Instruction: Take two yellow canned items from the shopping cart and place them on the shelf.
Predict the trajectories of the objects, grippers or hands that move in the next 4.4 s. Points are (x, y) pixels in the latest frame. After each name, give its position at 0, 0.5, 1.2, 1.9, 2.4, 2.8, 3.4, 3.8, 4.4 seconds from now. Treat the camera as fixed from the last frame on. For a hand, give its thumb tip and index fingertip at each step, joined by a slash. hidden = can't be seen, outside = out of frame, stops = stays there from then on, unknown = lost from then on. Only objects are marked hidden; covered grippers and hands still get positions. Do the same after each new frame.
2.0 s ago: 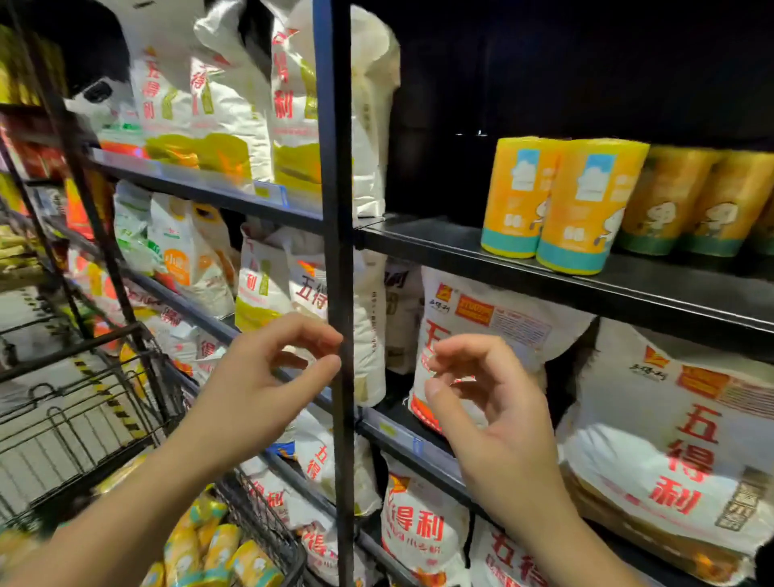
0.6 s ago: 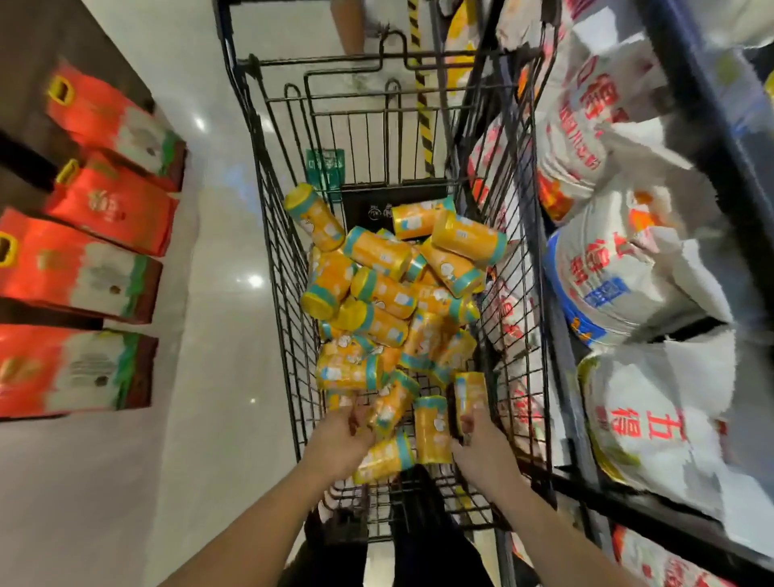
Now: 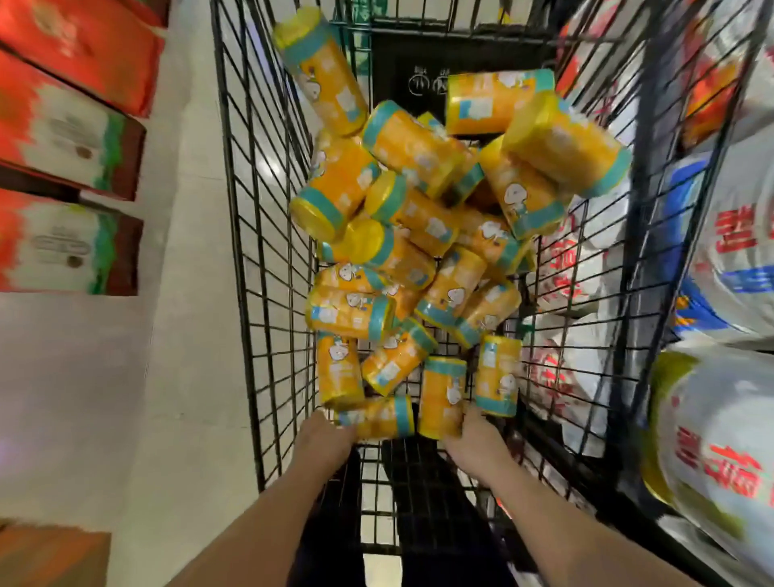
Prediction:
yellow can with teal band: (377, 418) (380, 417) (397, 411) (369, 400) outside hidden hidden hidden hidden
yellow can with teal band: (441, 397) (445, 393) (458, 387) (510, 434) hidden hidden hidden hidden hidden
left hand: (361, 424)/(334, 419) (375, 411)/(346, 406) (409, 418)/(361, 404) (381, 436)/(358, 371) unknown
right hand: (440, 428)/(453, 411) (428, 418)/(459, 405) (453, 392)/(480, 382) (477, 456)/(537, 407) unknown

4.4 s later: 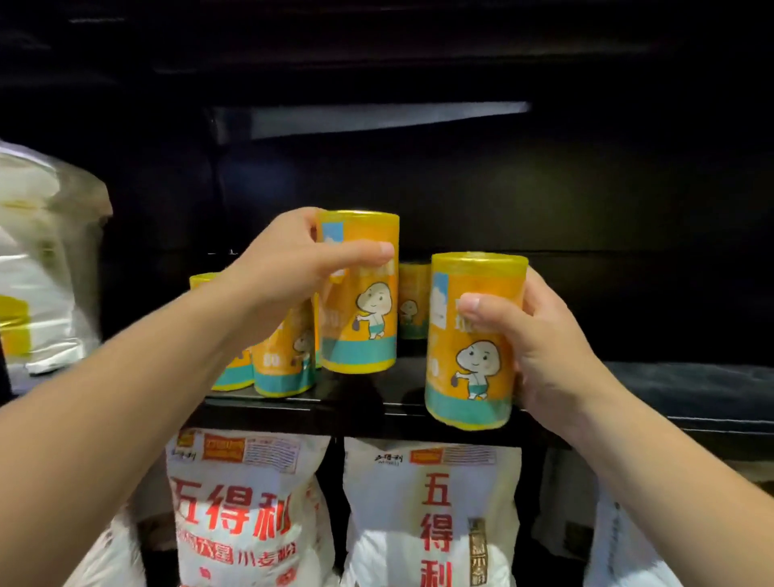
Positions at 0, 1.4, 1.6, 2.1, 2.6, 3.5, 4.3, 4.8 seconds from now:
yellow can with teal band: (357, 290) (354, 315) (355, 317) (355, 322) (352, 319) (340, 334) hidden hidden
yellow can with teal band: (474, 340) (404, 305) (406, 309) (406, 309) (404, 308) (393, 307) hidden hidden
left hand: (402, 262)/(366, 247) (372, 290)/(365, 256) (372, 294)/(366, 260) (368, 302)/(365, 266) (374, 301)/(362, 269) (289, 354)/(286, 320) outside unknown
right hand: (460, 307)/(464, 274) (392, 291)/(408, 276) (393, 291)/(409, 276) (393, 293)/(413, 278) (390, 306)/(416, 281) (342, 370)/(347, 336) outside outside

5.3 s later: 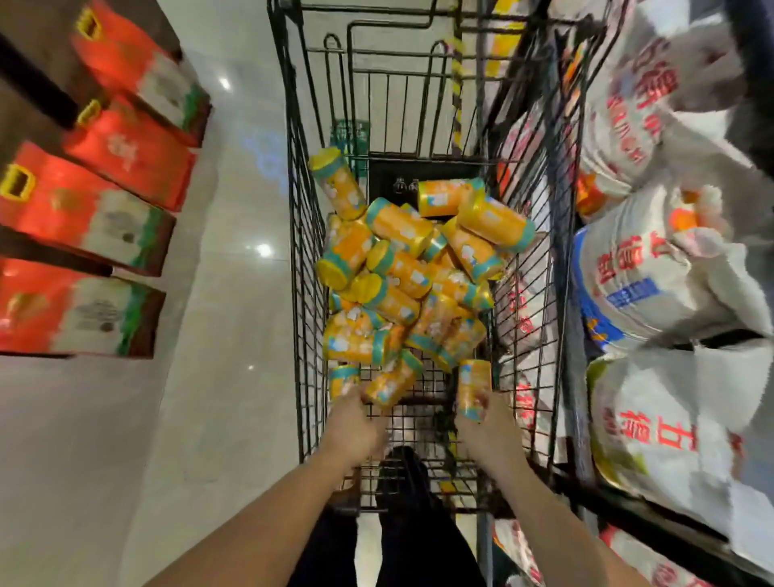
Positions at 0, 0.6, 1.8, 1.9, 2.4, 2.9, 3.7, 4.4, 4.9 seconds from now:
yellow can with teal band: (394, 380) (404, 366) (404, 378) (403, 374) (382, 344) (418, 373) hidden hidden hidden
yellow can with teal band: (473, 389) (472, 394) (460, 409) (459, 411) (481, 383) (577, 402) hidden hidden hidden
left hand: (381, 411)/(376, 398) (397, 394)/(390, 383) (415, 401)/(395, 372) (412, 398)/(393, 366) (404, 368)/(384, 299) (451, 355)/(434, 265) unknown
right hand: (455, 413)/(473, 396) (458, 406)/(482, 390) (441, 397)/(465, 408) (442, 401)/(464, 407) (458, 389)/(487, 382) (517, 468)/(600, 445) unknown

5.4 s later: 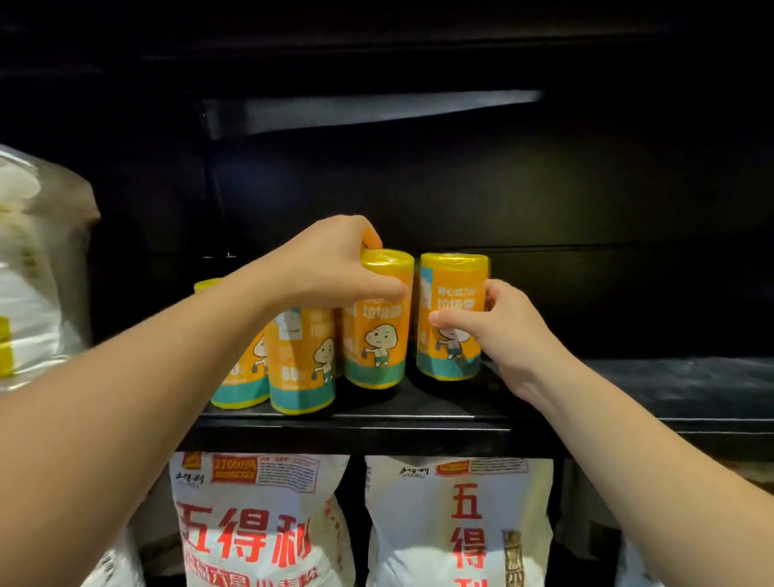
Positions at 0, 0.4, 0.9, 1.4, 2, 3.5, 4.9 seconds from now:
yellow can with teal band: (376, 320) (375, 331) (369, 339) (369, 340) (367, 341) hidden hidden
yellow can with teal band: (451, 316) (443, 320) (431, 326) (429, 326) (428, 324) hidden hidden
left hand: (409, 283)/(386, 244) (406, 295)/(378, 261) (400, 305)/(361, 278) (404, 309)/(368, 270) (403, 301)/(354, 284) outside unknown
right hand: (424, 317)/(446, 290) (413, 320)/(438, 296) (401, 324)/(428, 300) (404, 327)/(432, 301) (404, 326)/(433, 299) outside outside

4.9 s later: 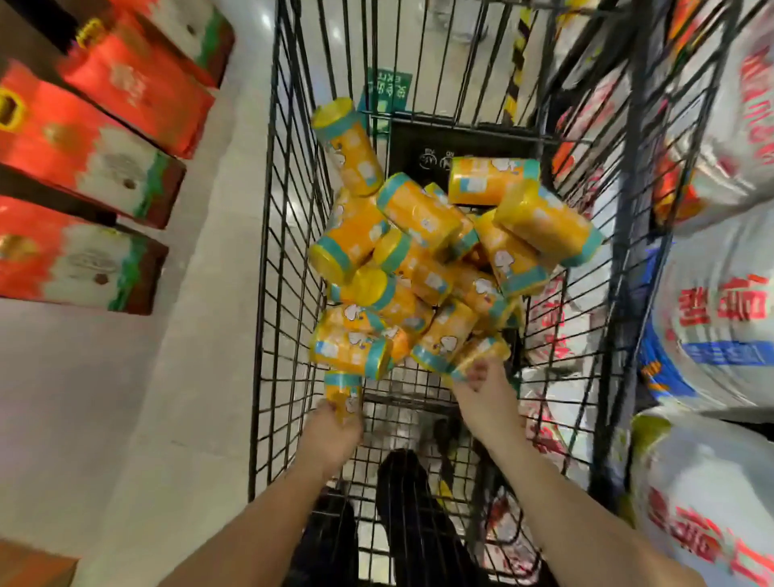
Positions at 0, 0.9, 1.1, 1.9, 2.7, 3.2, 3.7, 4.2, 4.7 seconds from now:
yellow can with teal band: (343, 395) (346, 393) (358, 406) (339, 467) hidden hidden hidden hidden hidden
yellow can with teal band: (444, 335) (442, 340) (445, 351) (491, 495) hidden hidden hidden hidden hidden
left hand: (358, 401)/(346, 410) (365, 416)/(328, 408) (379, 416)/(341, 423) (358, 511)/(331, 430) unknown
right hand: (449, 376)/(468, 360) (434, 323)/(462, 331) (434, 340)/(460, 337) (465, 481)/(523, 456) unknown

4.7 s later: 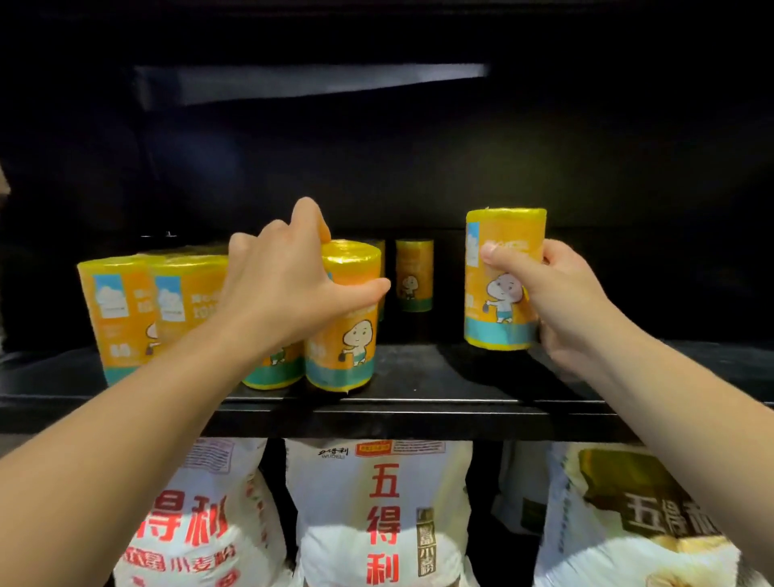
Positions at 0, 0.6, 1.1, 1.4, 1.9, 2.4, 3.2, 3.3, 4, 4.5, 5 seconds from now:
yellow can with teal band: (342, 315) (335, 320) (336, 318) (336, 318) (336, 318) (337, 322) (323, 328) (323, 328) hidden hidden hidden
yellow can with teal band: (503, 278) (464, 281) (447, 275) (442, 274) (441, 275) (439, 279) (439, 279) (439, 279) hidden hidden hidden
left hand: (391, 275)/(326, 237) (380, 277)/(318, 260) (378, 280)/(320, 259) (380, 281)/(321, 260) (380, 282)/(325, 256) (397, 272)/(324, 264) (207, 405)/(194, 375) (120, 497)/(112, 461) unknown
right hand: (480, 246)/(493, 246) (447, 271)/(458, 267) (432, 265)/(445, 260) (427, 265)/(435, 260) (424, 263)/(442, 260) (452, 251)/(483, 234) (277, 490)/(283, 419) (193, 574)/(202, 497) outside outside outside

